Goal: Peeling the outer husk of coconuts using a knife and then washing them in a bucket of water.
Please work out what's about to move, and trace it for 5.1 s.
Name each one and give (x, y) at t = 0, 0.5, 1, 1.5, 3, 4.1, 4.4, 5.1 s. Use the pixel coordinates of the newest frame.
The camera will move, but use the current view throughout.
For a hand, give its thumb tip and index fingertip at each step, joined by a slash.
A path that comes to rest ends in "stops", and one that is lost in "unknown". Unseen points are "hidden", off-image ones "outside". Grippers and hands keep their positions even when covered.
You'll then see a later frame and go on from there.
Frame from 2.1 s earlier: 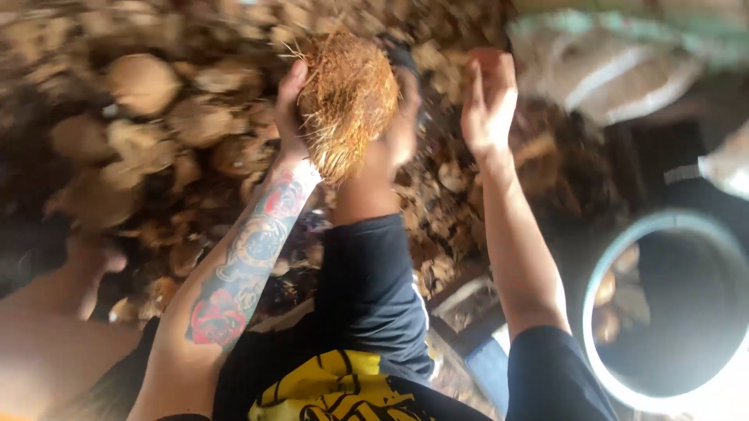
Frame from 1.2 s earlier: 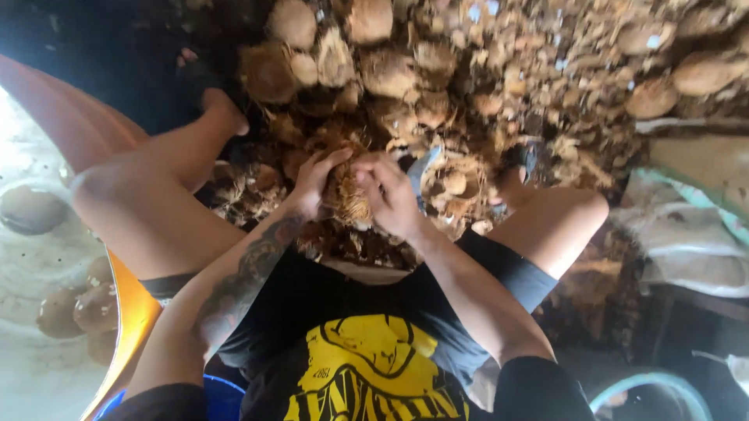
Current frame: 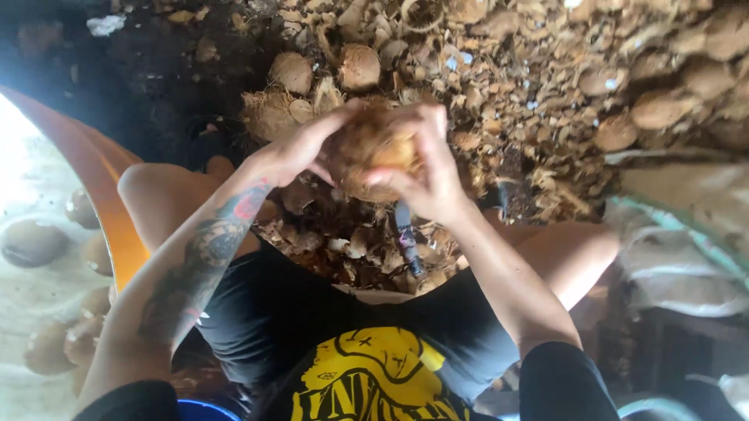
brown fibrous coconut: (372, 152) (387, 152) (382, 135) (380, 144) (370, 138) (372, 135) (391, 142) (379, 146)
left hand: (356, 112)/(377, 115) (390, 180)/(390, 125) (395, 166)/(373, 119) (406, 163)/(371, 120) (379, 169)/(354, 99) (392, 167)/(364, 99) (407, 170)/(380, 104) (394, 176)/(365, 108)
right hand: (365, 177)/(378, 139) (391, 121)/(421, 97) (401, 118)/(413, 84) (395, 131)/(401, 115) (395, 137)/(407, 139) (391, 138)/(419, 104) (418, 141)/(439, 109) (412, 139)/(415, 119)

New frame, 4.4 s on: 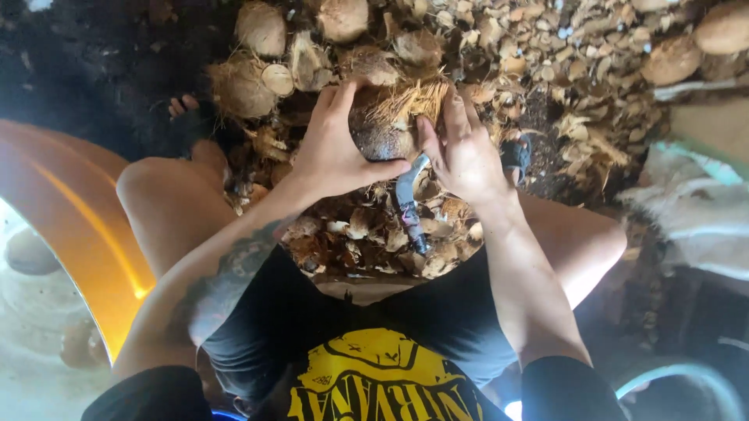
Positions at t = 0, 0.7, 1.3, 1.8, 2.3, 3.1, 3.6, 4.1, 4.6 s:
brown fibrous coconut: (390, 125) (376, 131) (371, 130) (376, 123) (378, 126) (379, 128) (382, 132) (373, 124) (372, 119)
left hand: (409, 159)/(375, 78) (395, 166)/(357, 85) (390, 169)/(350, 86) (394, 155)/(351, 75) (398, 164)/(362, 85) (398, 161)/(358, 88) (400, 169)/(367, 88) (392, 152)/(349, 76) (391, 152)/(346, 74)
right hand: (422, 122)/(448, 80) (415, 121)/(418, 94) (410, 119)/(416, 81) (404, 111)/(426, 78) (417, 118)/(433, 88) (416, 111)/(417, 66) (442, 122)/(427, 78) (398, 105)/(414, 70) (402, 112)/(401, 69)

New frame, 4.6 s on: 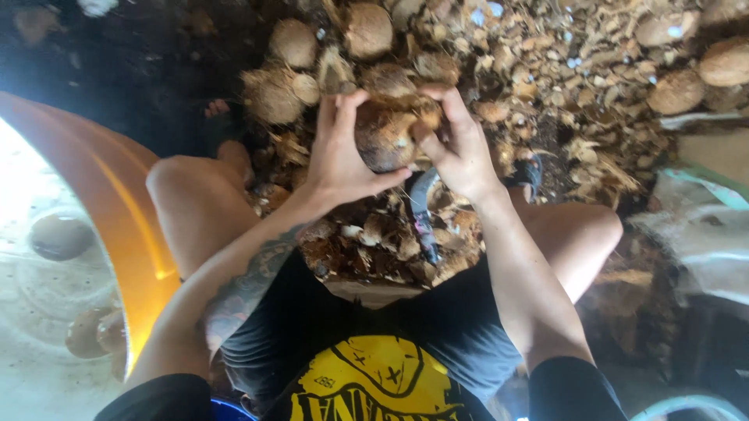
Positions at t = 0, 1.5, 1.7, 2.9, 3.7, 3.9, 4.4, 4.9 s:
brown fibrous coconut: (390, 134) (391, 180) (395, 178) (403, 173) (387, 166) (391, 166) (401, 154) (398, 153)
left hand: (406, 167)/(368, 92) (414, 176)/(406, 133) (422, 173)/(407, 127) (422, 152)/(402, 112) (397, 152)/(388, 108) (410, 152)/(382, 106) (415, 143)/(395, 104) (401, 133)/(385, 99)
right hand: (419, 129)/(420, 90) (418, 166)/(405, 130) (425, 156)/(406, 128) (464, 128)/(469, 97) (395, 178)/(402, 113) (397, 148)/(411, 129) (457, 92)/(440, 110) (447, 97)/(436, 120)

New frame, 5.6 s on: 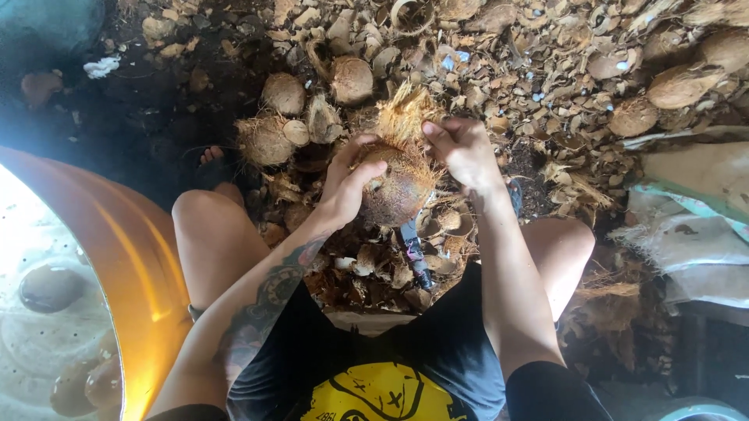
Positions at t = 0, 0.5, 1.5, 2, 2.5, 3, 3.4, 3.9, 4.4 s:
brown fibrous coconut: (393, 184) (391, 188) (358, 182) (371, 180) (274, 153) (308, 168) (362, 187) (369, 188) (386, 181)
large tuft of coconut husk: hidden hidden hidden hidden hidden hidden hidden (401, 145) (442, 124)
left hand: (389, 166)/(384, 139) (382, 165)/(386, 142) (337, 172)/(347, 141) (346, 170)/(360, 140) (227, 147)/(234, 140) (274, 156)/(270, 133) (370, 180)/(365, 139) (378, 179)/(374, 140) (370, 172)/(380, 138)
right hand: (428, 126)/(429, 150) (425, 147)/(436, 168) (428, 139)/(425, 158) (429, 127)/(427, 151) (494, 163)/(493, 174) (458, 213)/(463, 206) (377, 192)/(380, 146) (382, 160)/(396, 181) (441, 120)/(433, 114)

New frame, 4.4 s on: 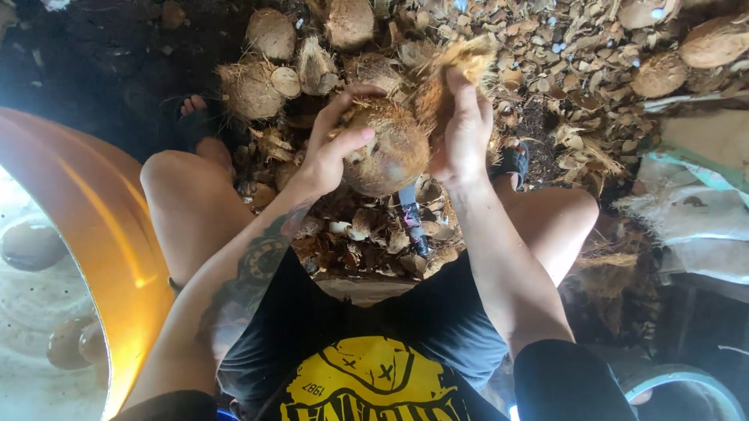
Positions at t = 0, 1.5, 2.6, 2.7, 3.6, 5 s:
brown fibrous coconut: (385, 147) (396, 139) (360, 116) (361, 114) (357, 115) (311, 108)
large tuft of coconut husk: (453, 80) (498, 69) (496, 64) (493, 60) (484, 59) (500, 97)
left hand: (367, 137)/(380, 96) (368, 122)/(381, 113) (305, 98)/(311, 85) (306, 98)/(311, 84) (300, 102)/(311, 90) (246, 96)/(272, 81)
right hand: (454, 76)/(443, 67) (521, 74)/(481, 76) (437, 84)/(417, 109) (437, 79)/(419, 105) (436, 81)/(423, 90) (506, 119)/(507, 101)

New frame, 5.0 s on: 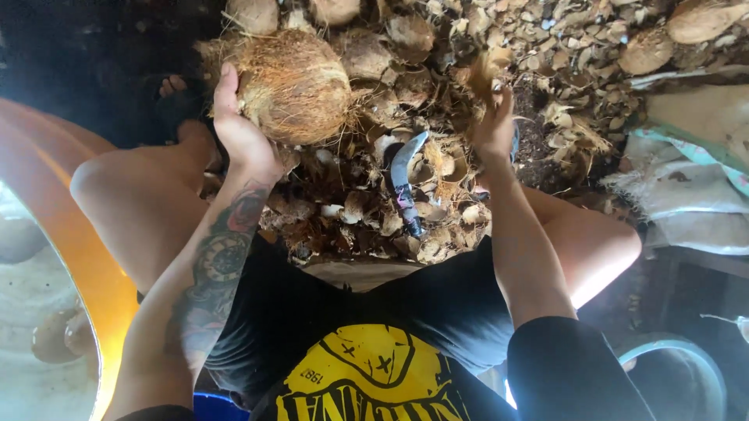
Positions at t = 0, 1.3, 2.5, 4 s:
brown fibrous coconut: (293, 88) (335, 91) (343, 92) (333, 88)
left hand: (221, 74)/(249, 59) (279, 85)/(306, 82) (281, 73)/(297, 67) (270, 82)/(287, 65)
right hand: (495, 99)/(495, 80) (369, 105)/(375, 91) (445, 79)/(445, 60) (525, 117)/(528, 116)

